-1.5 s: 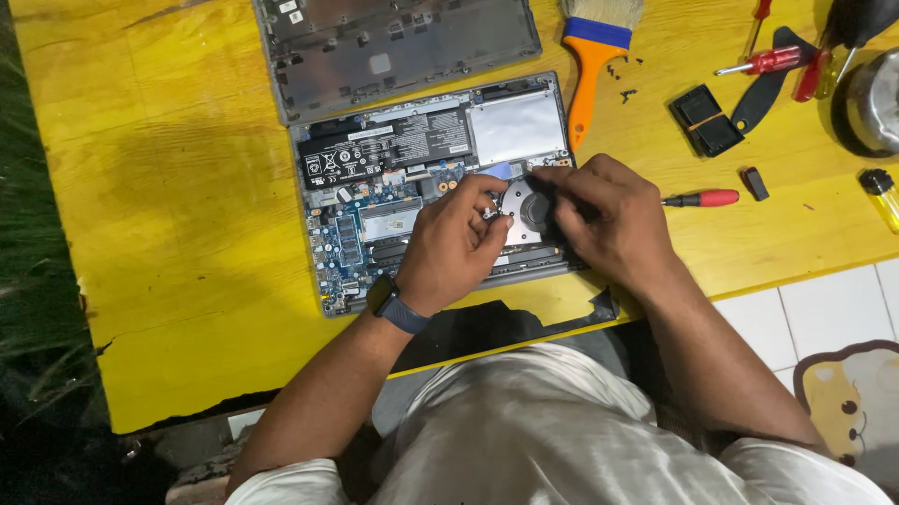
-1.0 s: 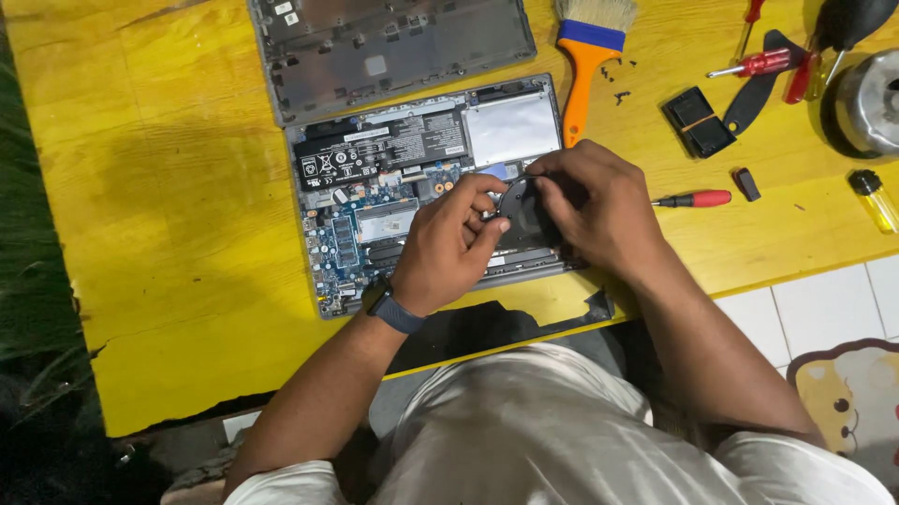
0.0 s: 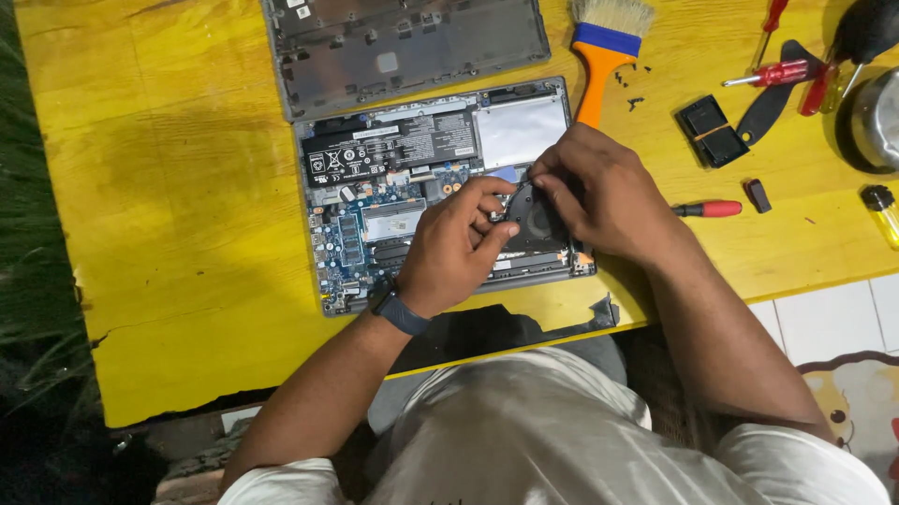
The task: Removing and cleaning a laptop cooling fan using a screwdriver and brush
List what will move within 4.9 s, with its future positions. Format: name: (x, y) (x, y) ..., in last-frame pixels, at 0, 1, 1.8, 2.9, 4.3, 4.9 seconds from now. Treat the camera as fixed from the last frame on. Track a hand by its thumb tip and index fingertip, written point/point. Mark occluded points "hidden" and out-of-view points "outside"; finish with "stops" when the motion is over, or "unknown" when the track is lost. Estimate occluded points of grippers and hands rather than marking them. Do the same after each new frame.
right hand: (536, 181)/(537, 172) (542, 179)/(540, 177) (544, 177)/(534, 177) (553, 174)/(528, 173) (568, 158)/(552, 151) (638, 181)/(621, 163)

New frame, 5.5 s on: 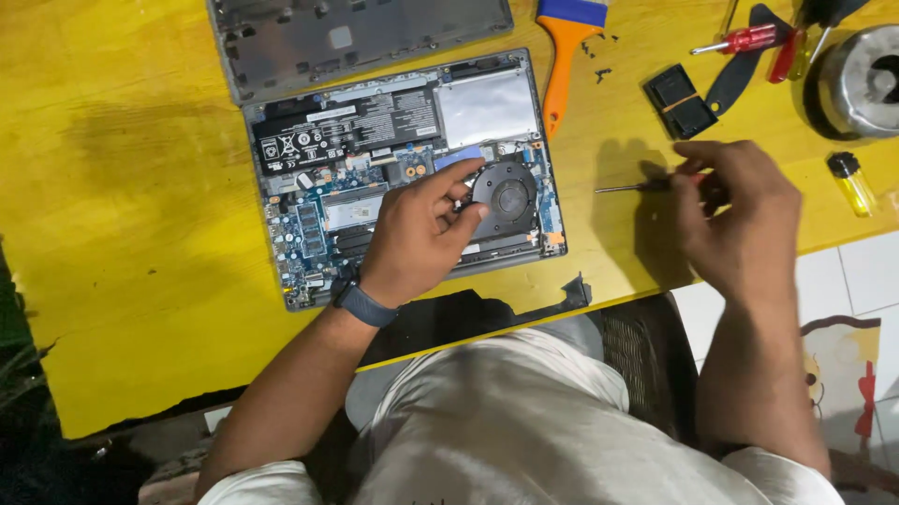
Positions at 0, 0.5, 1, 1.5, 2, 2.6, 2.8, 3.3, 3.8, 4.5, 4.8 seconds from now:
black laptop cooling fan: (506, 198) (508, 201) (506, 198) (508, 199) (504, 199) (506, 195) (505, 196) (507, 197) (506, 196) (452, 146) (428, 131)
screwdriver with red and black handle: (660, 184) (669, 188) (594, 230) (574, 225) hidden hidden hidden (567, 206) (552, 202) (606, 122) (641, 121)
left hand: (482, 211)/(479, 163) (484, 216)/(486, 164) (482, 206)/(485, 159) (484, 208)/(486, 158) (481, 210)/(484, 161) (480, 205)/(484, 162) (479, 207)/(485, 163) (480, 203)/(486, 163) (476, 200)/(487, 173) (413, 159)/(420, 133) (388, 146)/(391, 119)
right hand: (687, 176)/(676, 152) (675, 194)/(681, 180) (605, 236)/(596, 213) (574, 234)/(580, 215) (586, 243)/(574, 222) (561, 259)/(574, 235) (565, 220)/(586, 204) (561, 245)/(564, 188) (564, 207)/(581, 190) (621, 103)/(618, 84) (660, 103)/(662, 92)

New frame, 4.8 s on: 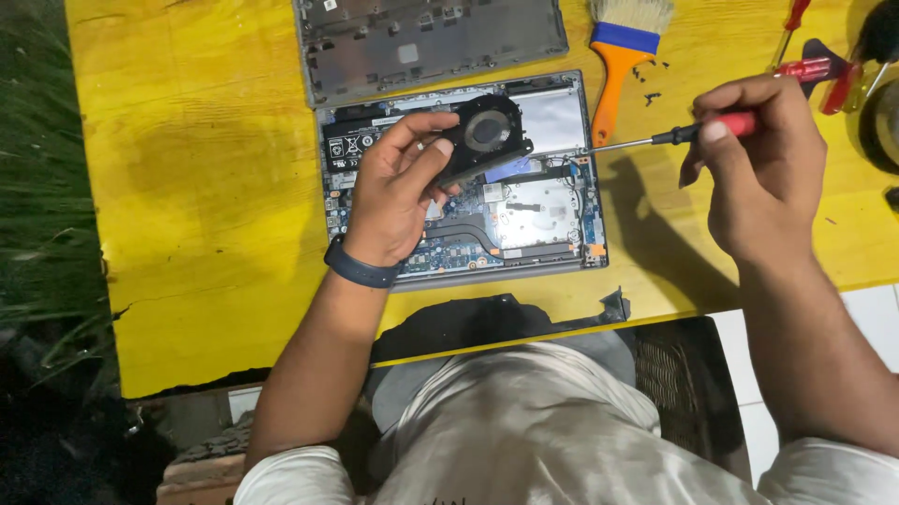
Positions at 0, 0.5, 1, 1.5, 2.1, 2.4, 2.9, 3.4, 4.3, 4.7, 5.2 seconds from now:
black laptop cooling fan: (485, 135) (486, 139) (457, 123) (465, 136) (503, 160) (523, 171) (539, 167) (544, 170) (567, 130) (596, 114) (618, 108)
screwdriver with red and black handle: (691, 133) (719, 171) (711, 200) (713, 203) (687, 184) (683, 155) stops
left hand: (447, 147)/(451, 123) (451, 155)/(452, 127) (441, 152)/(415, 89) (452, 165)/(435, 114) (484, 193)/(476, 118) (497, 208)/(495, 128) (484, 212)/(492, 134) (494, 203)/(492, 172) (527, 149)/(517, 123) (543, 106)/(541, 80) (564, 96)/(552, 54)
right hand: (710, 118)/(713, 108) (740, 164)/(740, 162) (714, 211)/(727, 197) (716, 213)/(729, 197) (679, 204)/(685, 184) (554, 192)/(552, 158) (572, 184)/(575, 155) (573, 190)/(588, 162) (592, 146)/(618, 127) (623, 132)/(644, 120) (639, 128)/(665, 121)

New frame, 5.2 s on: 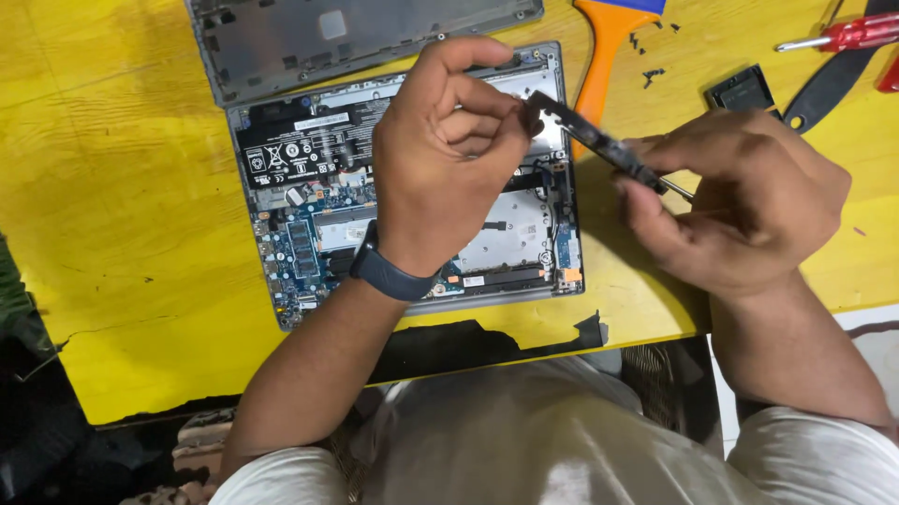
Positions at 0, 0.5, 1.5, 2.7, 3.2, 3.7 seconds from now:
black laptop cooling fan: (597, 142) (667, 63) (778, 66) (750, 53) (752, 53) (752, 45)
left hand: (527, 118)/(506, 65) (522, 119)/(517, 27) (577, 192)/(582, 203) (536, 220)/(518, 236) (542, 214)/(529, 235) (630, 188)/(619, 202)
right hand: (623, 173)/(659, 160) (705, 96)/(757, 86) (853, 86)/(841, 48) (843, 49)/(847, 58) (837, 44)/(879, 34) (844, 22)/(873, 32)

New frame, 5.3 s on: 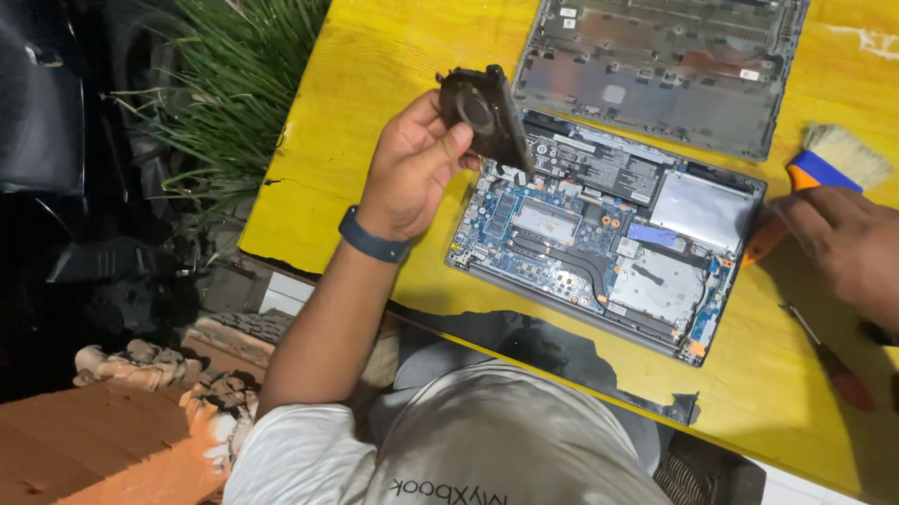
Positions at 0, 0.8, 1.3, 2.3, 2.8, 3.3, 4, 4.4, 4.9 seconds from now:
black laptop cooling fan: (483, 114) (399, 86) (347, 51) (218, 120) (284, 90) (294, 68) (373, 70) (380, 83) (400, 77)
orange and blue paintbrush: (806, 185) hidden hidden (228, 50) (355, 17) outside (338, 75) (384, 42) (368, 33)
left hand: (471, 134)/(471, 110) (388, 109)/(385, 76) (339, 75)/(311, 65) (228, 119)/(219, 136) (285, 113)/(275, 121) (307, 99)/(296, 95) (368, 119)/(367, 116) (377, 110)/(370, 106) (397, 110)/(396, 111)

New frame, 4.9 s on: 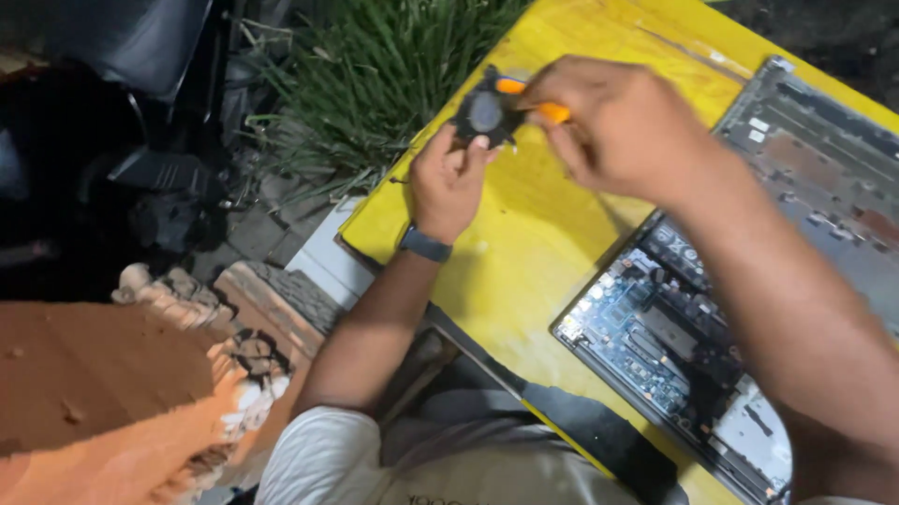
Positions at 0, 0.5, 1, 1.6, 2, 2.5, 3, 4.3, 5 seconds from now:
black laptop cooling fan: (489, 112) (493, 120) (481, 115) (490, 124) (497, 134) (519, 187) (504, 150) (458, 164) (474, 152)
orange and blue paintbrush: (514, 88) (568, 37) (564, 74) (636, 20) (676, 126) (803, 157) (610, 197) (876, 418) (828, 454)
left hand: (477, 142)/(475, 142) (477, 143)/(471, 128) (476, 141)/(471, 142) (475, 143)/(473, 141) (483, 167)/(481, 147) (490, 175)/(507, 152) (482, 138)/(498, 107) (449, 158)/(444, 138) (458, 146)/(466, 128)
right hand: (539, 122)/(528, 124) (583, 110)/(564, 107) (574, 112)/(555, 105) (649, 60)/(634, 31) (732, 132)/(721, 129) outside/(886, 179) (668, 284)/(654, 272) outside outside

